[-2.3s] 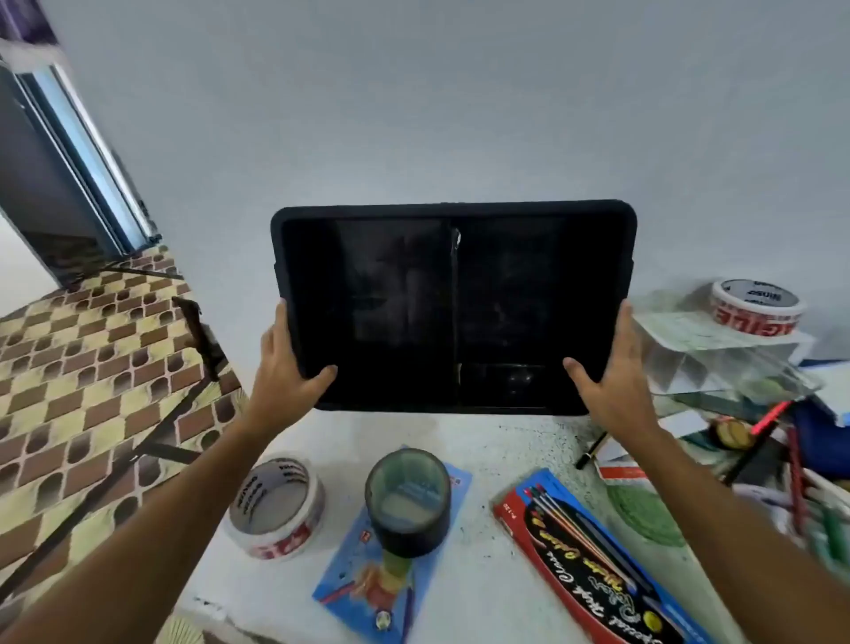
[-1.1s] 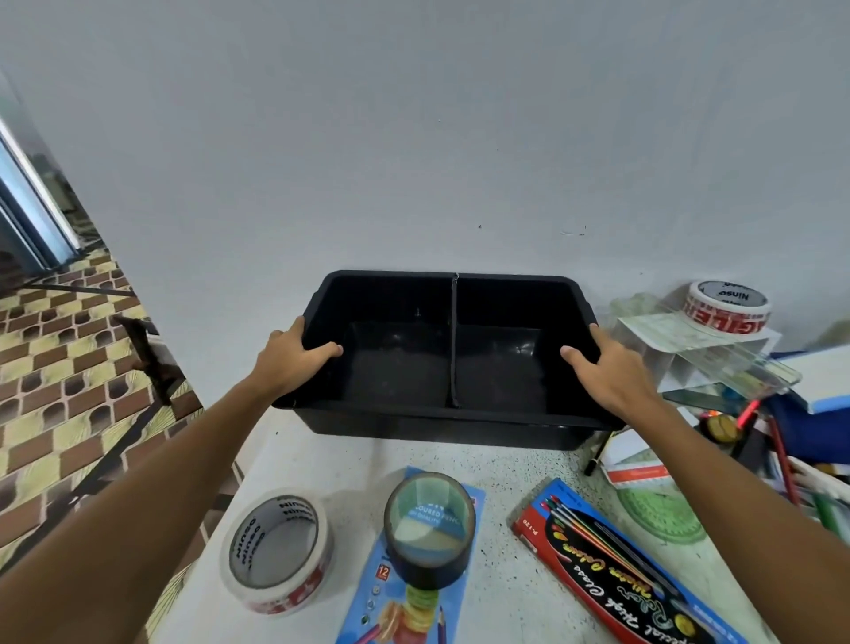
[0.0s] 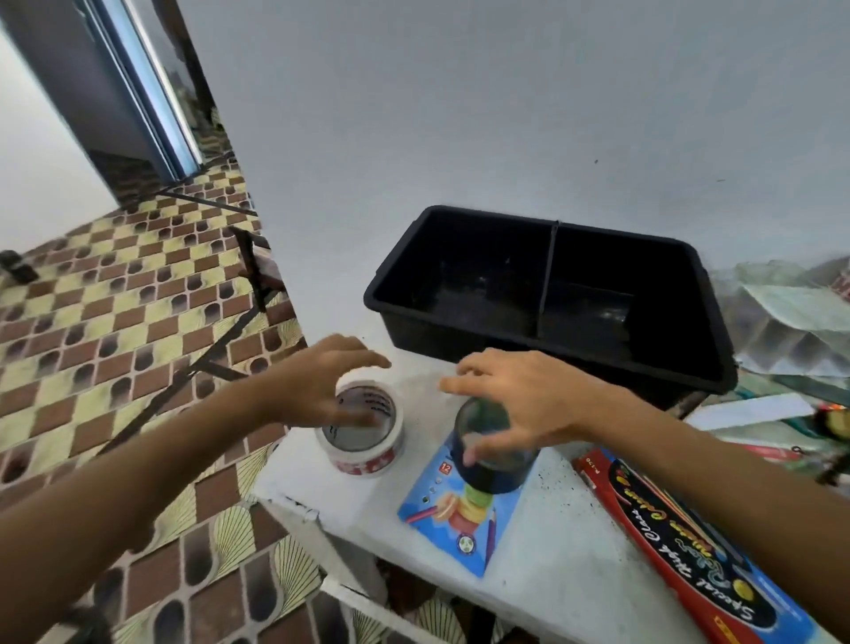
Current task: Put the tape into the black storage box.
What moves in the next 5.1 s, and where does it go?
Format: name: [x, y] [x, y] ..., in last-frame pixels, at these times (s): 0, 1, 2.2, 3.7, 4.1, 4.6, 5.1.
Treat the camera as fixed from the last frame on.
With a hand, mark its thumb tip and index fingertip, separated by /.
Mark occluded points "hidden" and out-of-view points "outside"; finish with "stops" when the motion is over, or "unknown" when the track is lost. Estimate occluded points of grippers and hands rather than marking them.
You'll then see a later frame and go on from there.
white tape roll with red lettering: [360, 428] [426, 230] [458, 269] hidden hidden hidden [452, 258]
dark tape roll with green core: [493, 445] [498, 228] [497, 264] hidden hidden hidden [508, 258]
white tape roll with red lettering: [843, 279] [843, 279] [843, 279] [843, 279] outside outside [824, 248]
left hand: [385, 416]/[389, 365] [446, 250]/[444, 187] [462, 288]/[473, 253] outside outside outside outside
right hand: [458, 450]/[435, 378] [479, 268]/[507, 183] [487, 285]/[502, 245] outside outside outside outside

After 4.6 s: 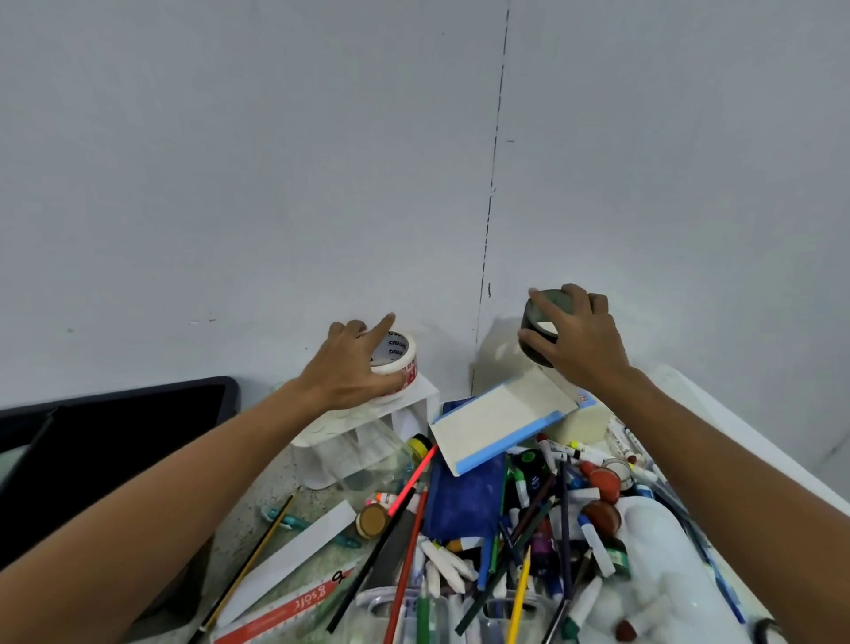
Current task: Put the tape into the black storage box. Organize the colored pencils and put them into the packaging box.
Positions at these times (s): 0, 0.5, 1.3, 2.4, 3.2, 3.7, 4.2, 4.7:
white tape roll with red lettering: [390, 359] [224, 397] outside outside outside stops
dark tape roll with green core: [547, 327] [342, 385] outside outside hidden hidden hidden hidden
left hand: [408, 373]/[390, 313] [219, 423]/[238, 337] outside outside [58, 575]/[151, 459] [450, 580]/[457, 474] [505, 467]/[498, 395] [516, 455]/[486, 379]
right hand: [522, 334]/[535, 309] [312, 393]/[319, 329] outside outside [170, 508]/[197, 454] [549, 540]/[539, 477] [555, 442]/[543, 385] [540, 447]/[501, 366]

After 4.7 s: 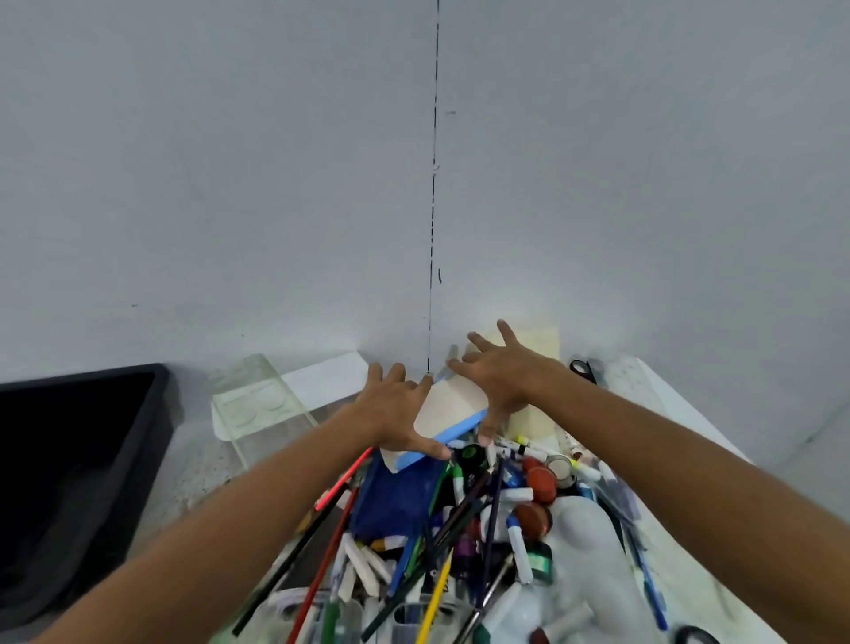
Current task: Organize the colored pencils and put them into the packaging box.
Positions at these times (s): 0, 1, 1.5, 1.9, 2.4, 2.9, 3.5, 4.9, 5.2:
white and blue cardboard pencil tray: [445, 412] [326, 508] outside outside outside outside outside outside outside
bunch of red and dark colored pencils: [323, 564] hidden hidden hidden hidden hidden hidden [311, 569] [368, 520]
left hand: [452, 453]/[432, 372] [322, 632]/[298, 460] outside outside outside outside outside [331, 537]/[336, 541] [380, 510]/[388, 507]
right hand: [478, 445]/[447, 358] [371, 631]/[337, 455] outside/[134, 582] outside/[112, 628] outside outside outside [482, 508]/[480, 486] [469, 552]/[459, 534]

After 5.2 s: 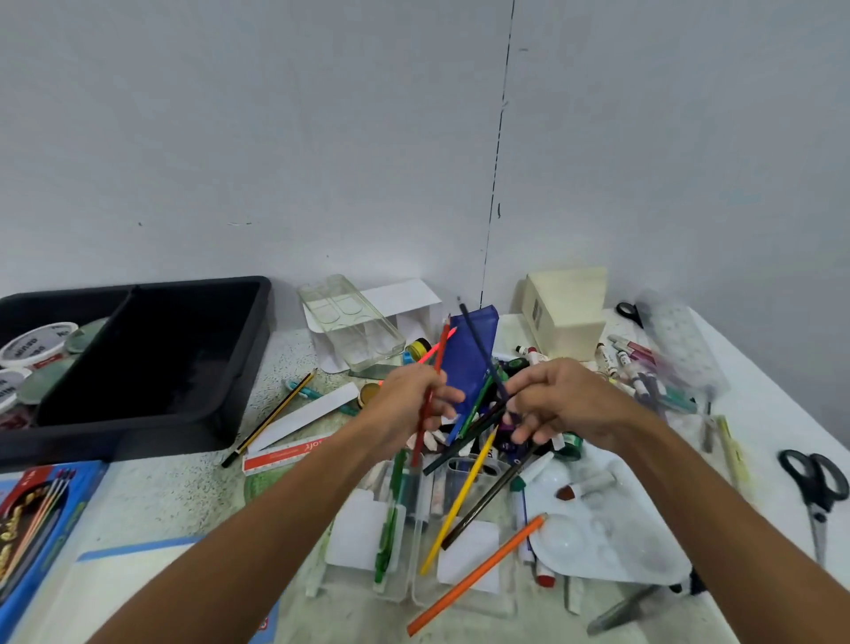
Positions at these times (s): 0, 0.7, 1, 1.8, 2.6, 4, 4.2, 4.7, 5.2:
bunch of red and dark colored pencils: [430, 392] [445, 379] [447, 374] [448, 383] [441, 396] [148, 456] [121, 470] [116, 503] [105, 593]
left hand: [441, 381]/[447, 381] [456, 361]/[471, 365] [459, 354]/[475, 365] [467, 366]/[476, 368] [446, 374]/[462, 377] [57, 465]/[154, 458] [49, 478]/[139, 480] [86, 553]/[104, 568] [54, 616]/[60, 637]
right hand: [512, 412]/[505, 402] [539, 377]/[523, 369] [537, 354]/[535, 355] [518, 408]/[507, 396] [447, 332]/[454, 333] [135, 405]/[121, 404] [121, 418]/[110, 412] [134, 438]/[140, 424] [82, 607]/[101, 580]

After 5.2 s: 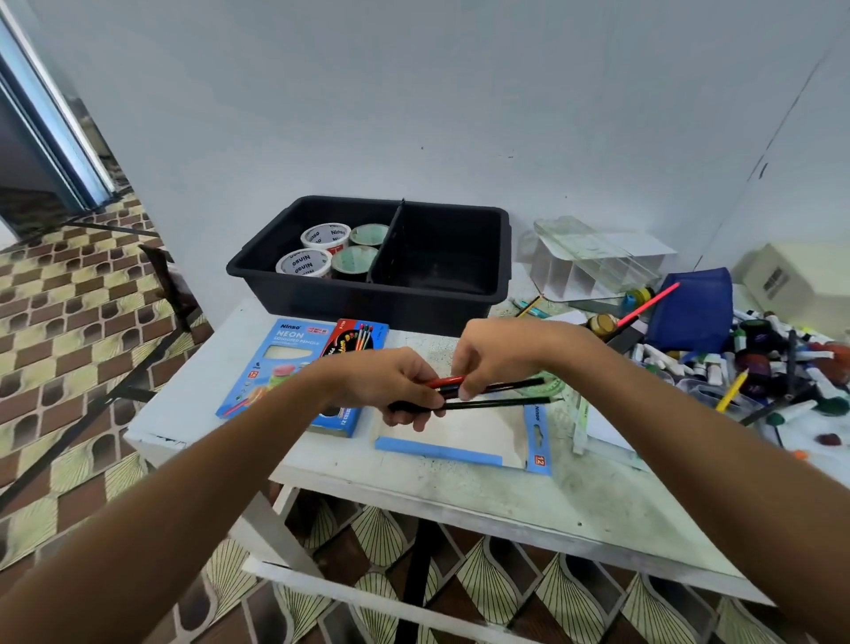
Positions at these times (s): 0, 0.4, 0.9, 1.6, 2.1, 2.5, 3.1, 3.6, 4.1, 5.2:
bunch of red and dark colored pencils: [467, 394] [453, 402] [445, 398] [450, 417] [449, 416] [455, 416] [456, 402] [452, 400] [415, 398] [415, 398]
bunch of yellow, blue, orange and brown pencils: [733, 393] [733, 393] [733, 393] [733, 393] [733, 393] [733, 393] [733, 393] [733, 393] [733, 393] [781, 341]
left hand: [438, 399]/[438, 414] [412, 399]/[414, 400] [387, 413]/[376, 386] [398, 411]/[393, 394] [418, 416]/[422, 398] [417, 407]/[418, 404] [418, 409]/[422, 402] [420, 410]/[423, 405] [559, 373]/[555, 368] [682, 335]/[681, 351]
right hand: [458, 397]/[456, 388] [452, 412]/[444, 419] [438, 406]/[433, 410] [446, 420]/[437, 410] [457, 404]/[450, 401] [496, 399]/[481, 394] [480, 410]/[476, 387] [480, 405]/[484, 403] [614, 348]/[604, 346] [787, 278]/[803, 277]

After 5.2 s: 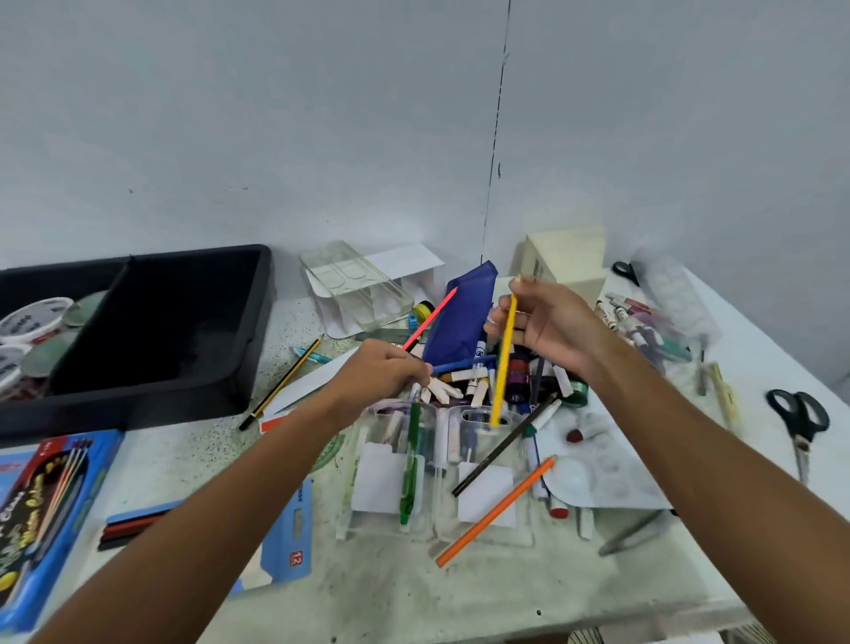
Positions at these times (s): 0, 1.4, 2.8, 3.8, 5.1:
bunch of yellow, blue, orange and brown pencils: [503, 361] [593, 428] [488, 430] [255, 407] [130, 482]
left hand: [427, 370]/[427, 389] [520, 432]/[513, 409] [476, 408]/[470, 367] [172, 410]/[255, 411] [117, 532]/[115, 568]
right hand: [505, 290]/[514, 289] [598, 369]/[580, 369] [507, 365]/[491, 362] [263, 349]/[251, 338] [120, 389]/[140, 292]

